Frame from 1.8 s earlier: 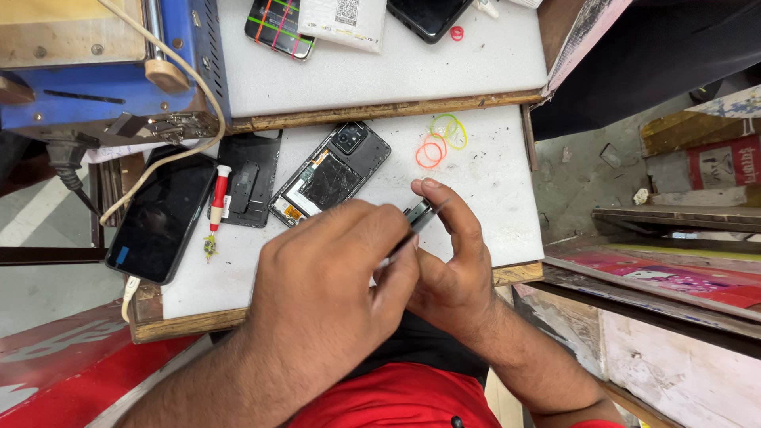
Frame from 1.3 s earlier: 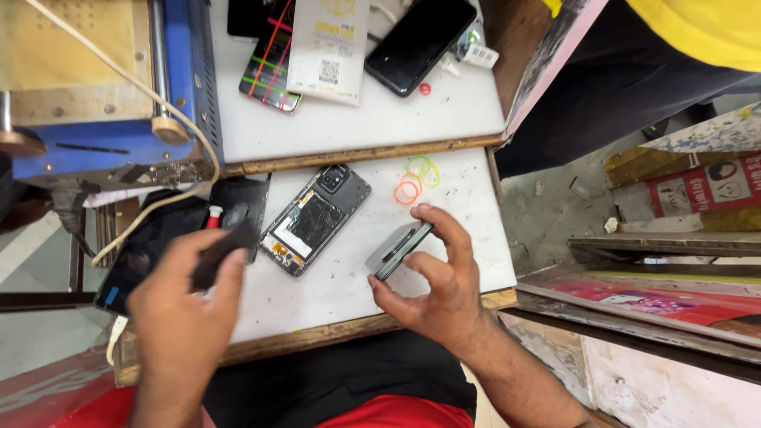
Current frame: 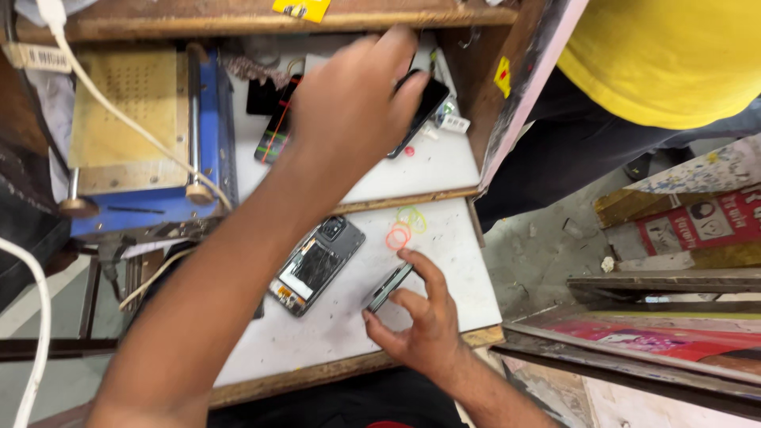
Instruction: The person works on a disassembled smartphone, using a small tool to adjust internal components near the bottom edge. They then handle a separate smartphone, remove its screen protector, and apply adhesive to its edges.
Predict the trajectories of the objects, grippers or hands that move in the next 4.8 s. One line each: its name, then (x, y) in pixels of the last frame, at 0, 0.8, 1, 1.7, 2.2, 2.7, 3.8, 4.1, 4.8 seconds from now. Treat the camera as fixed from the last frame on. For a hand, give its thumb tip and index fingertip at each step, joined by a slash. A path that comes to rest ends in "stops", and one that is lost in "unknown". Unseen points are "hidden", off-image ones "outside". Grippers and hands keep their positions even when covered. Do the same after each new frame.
dark green smartphone: (389, 287) (406, 271) (408, 278) (351, 297) (358, 292) (353, 292) (314, 304) (303, 300) (321, 294)
clear plastic sheet: hidden hidden hidden (358, 379) (348, 332) (338, 312) (295, 301) (298, 318) (331, 307)
left hand: (399, 110)/(384, 86) outside unknown
right hand: (367, 311)/(398, 291) (388, 298)/(419, 275) (387, 305)/(419, 282) (337, 319)/(362, 294) (337, 322)/(369, 291) (335, 316)/(373, 274) (316, 321)/(327, 273) (314, 325)/(320, 280) (319, 313)/(337, 272)

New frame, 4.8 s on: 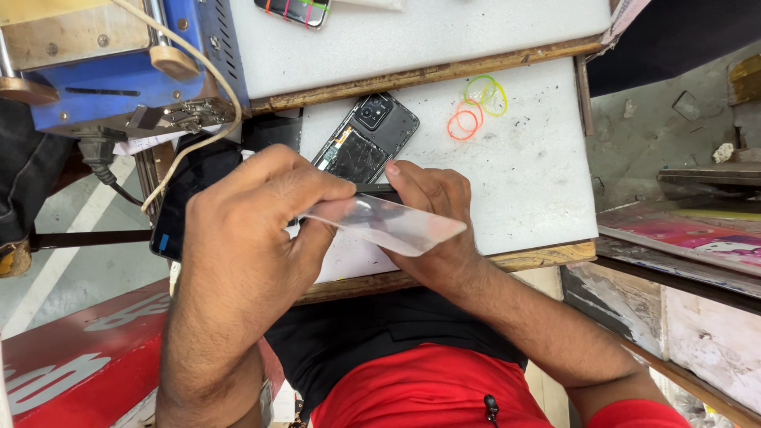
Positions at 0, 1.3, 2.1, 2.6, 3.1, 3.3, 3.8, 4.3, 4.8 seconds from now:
dark green smartphone: (371, 196) (435, 198) (409, 209) (406, 217) (409, 222) (423, 216) (489, 159) (462, 185) (454, 196)
clear plastic sheet: (386, 224) (425, 230) (407, 215) (411, 216) (415, 227) (427, 229) (527, 131) (484, 176) (481, 199)
left hand: (345, 204)/(344, 183) (396, 231)/(387, 224) (388, 236)/(381, 222) (393, 236)/(388, 220) (389, 246)/(382, 235) (395, 248)/(386, 235) (470, 185)/(471, 152) (432, 212)/(436, 187) (424, 225)/(429, 205)
right hand: (370, 218)/(393, 167) (464, 225)/(460, 207) (421, 235)/(426, 217) (417, 242)/(430, 225) (424, 251)/(435, 228) (434, 248)/(446, 229) (487, 172)/(518, 156) (484, 180)/(510, 173) (476, 191)/(490, 190)

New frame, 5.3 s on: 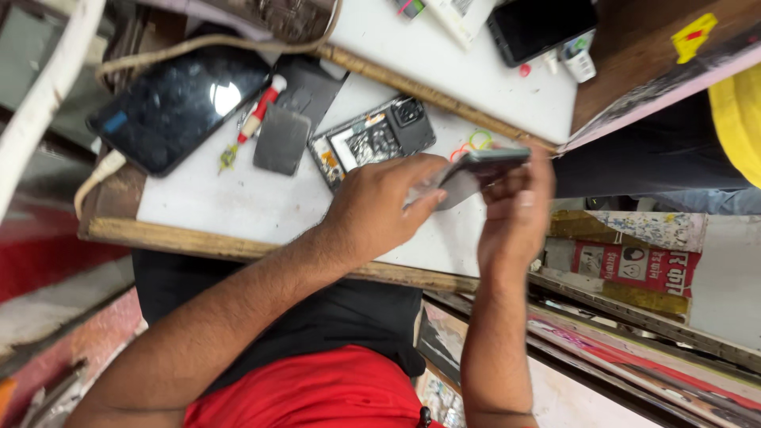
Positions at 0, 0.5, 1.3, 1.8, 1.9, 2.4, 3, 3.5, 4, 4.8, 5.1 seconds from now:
dark green smartphone: (476, 174) (418, 174) (433, 199) (433, 206) (431, 207) (430, 189) (440, 212) (451, 242) (448, 236) (474, 218) (473, 216)
clear plastic sheet: (438, 188) (419, 178) (391, 165) (396, 154) (393, 151) (397, 147) (402, 172) (407, 194) (426, 186) (446, 282) (444, 281)
left hand: (440, 194)/(441, 165) (382, 155)/(390, 146) (387, 185)/(392, 173) (401, 191)/(399, 188) (398, 188)/(397, 182) (406, 187)/(403, 176) (418, 181)/(414, 183) (409, 233)/(410, 232) (432, 207)/(431, 203) (432, 242)/(460, 224) (427, 241)/(458, 222)
right hand: (526, 191)/(526, 157) (487, 202)/(437, 153) (486, 219)/(438, 175) (468, 211)/(422, 194) (465, 210)/(420, 193) (465, 182)/(420, 160) (473, 206)/(443, 179) (489, 238)/(429, 222) (486, 259)/(426, 212) (434, 238)/(517, 223) (436, 237)/(521, 222)

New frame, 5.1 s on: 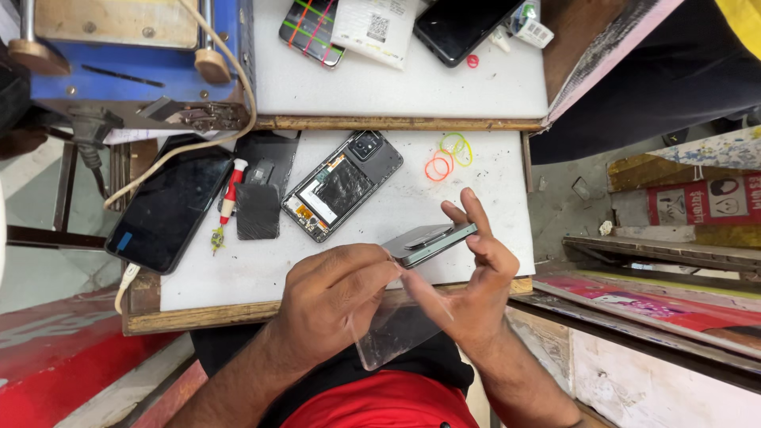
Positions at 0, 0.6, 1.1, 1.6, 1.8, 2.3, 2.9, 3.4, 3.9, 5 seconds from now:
dark green smartphone: (428, 243) (426, 249) (448, 248) (449, 251) (447, 250) (411, 251) (396, 247) (400, 245) (402, 247) (455, 234)
clear plastic sheet: (398, 321) (394, 339) (491, 320) (508, 343) (510, 331) (433, 326) (449, 296) (454, 279) (463, 271) (513, 182)
left hand: (383, 282)/(393, 263) (406, 283)/(397, 273) (454, 284)/(457, 271) (456, 296)/(467, 279) (453, 286)/(466, 272) (406, 265)/(410, 251) (399, 271)/(410, 246) (398, 257)/(410, 245) (395, 255)/(410, 243) (443, 285)/(447, 229)
right hand: (405, 269)/(470, 239) (463, 254)/(475, 248) (458, 268)/(467, 255) (456, 277)/(471, 255) (424, 290)/(467, 247) (405, 266)/(412, 230) (397, 262)/(394, 232) (393, 260)/(395, 233) (389, 261)/(392, 236) (467, 232)/(446, 210)

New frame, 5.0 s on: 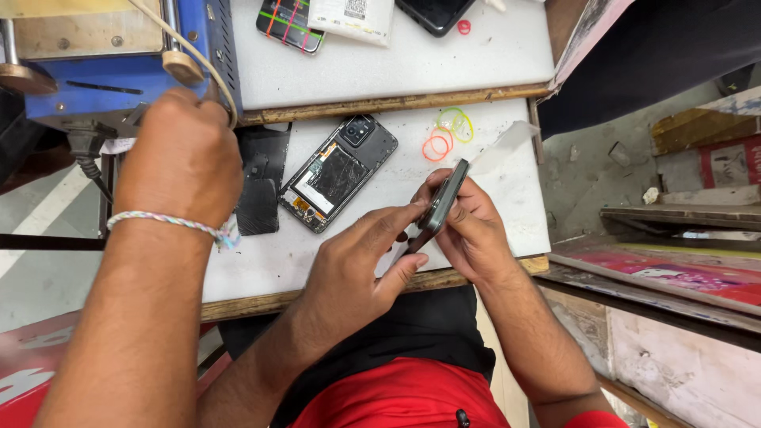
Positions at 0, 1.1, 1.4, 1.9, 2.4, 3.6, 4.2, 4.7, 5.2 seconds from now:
dark green smartphone: (436, 208) (410, 180) (435, 176) (449, 180) (426, 194) (412, 179) (431, 202) (461, 196) (447, 194)
clear plastic sheet: (499, 147) (476, 109) (501, 111) (526, 117) (528, 125) (511, 113) (529, 130) (513, 100) (511, 109)
left hand: (423, 261)/(420, 203) (407, 235)/(394, 185) (424, 229)/(415, 176) (429, 236)/(428, 181) (400, 245)/(401, 201) (440, 233)/(437, 136) (435, 246)/(449, 171) (475, 260)/(434, 172) (450, 252)/(435, 175)
right hand: (452, 206)/(432, 184) (409, 246)/(444, 162) (465, 220)/(502, 203) (438, 201)/(479, 182) (437, 187)/(472, 173) (461, 159)/(437, 145) (485, 194)/(491, 181) (534, 209)/(553, 191) (504, 196)/(528, 184)

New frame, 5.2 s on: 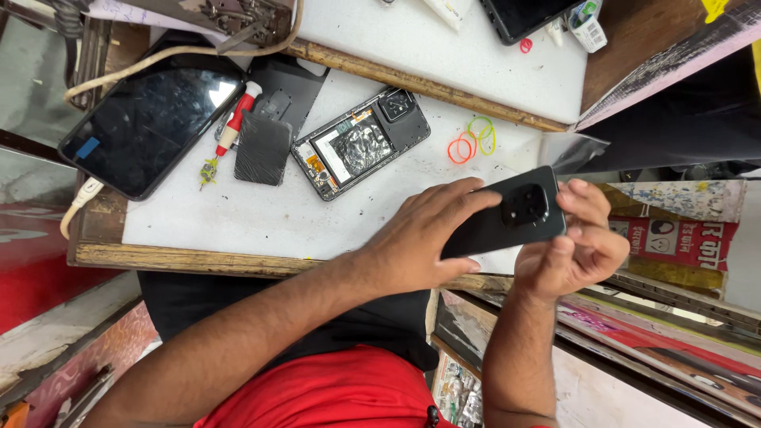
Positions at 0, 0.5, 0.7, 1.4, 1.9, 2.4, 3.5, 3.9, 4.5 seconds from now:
dark green smartphone: (502, 215) (474, 201) (478, 212) (485, 215) (441, 206) (442, 181) (417, 188) stops
clear plastic sheet: (571, 155) (604, 175) (603, 186) (619, 194) hidden hidden (517, 157) stops
glue tube with green nozzle: (585, 27) (585, 27) (585, 27) (585, 27) (585, 27) (585, 27) (596, 5) (546, 104) (326, 235)
left hand: (474, 267)/(490, 193) (418, 231)/(443, 184) (386, 238)/(403, 194) (437, 240)/(445, 203) (403, 225)/(401, 200) (410, 230)/(406, 196) (320, 248)/(324, 232) (348, 264)/(349, 224) (325, 249)/(318, 220)
right hand: (558, 234)/(577, 228) (554, 180)/(551, 175) (553, 200)/(551, 197) (508, 210)/(544, 203) (530, 198)/(527, 173) (484, 182)/(479, 133) (581, 30)/(607, 20) (540, 144)/(554, 149) (400, 238)/(400, 218)

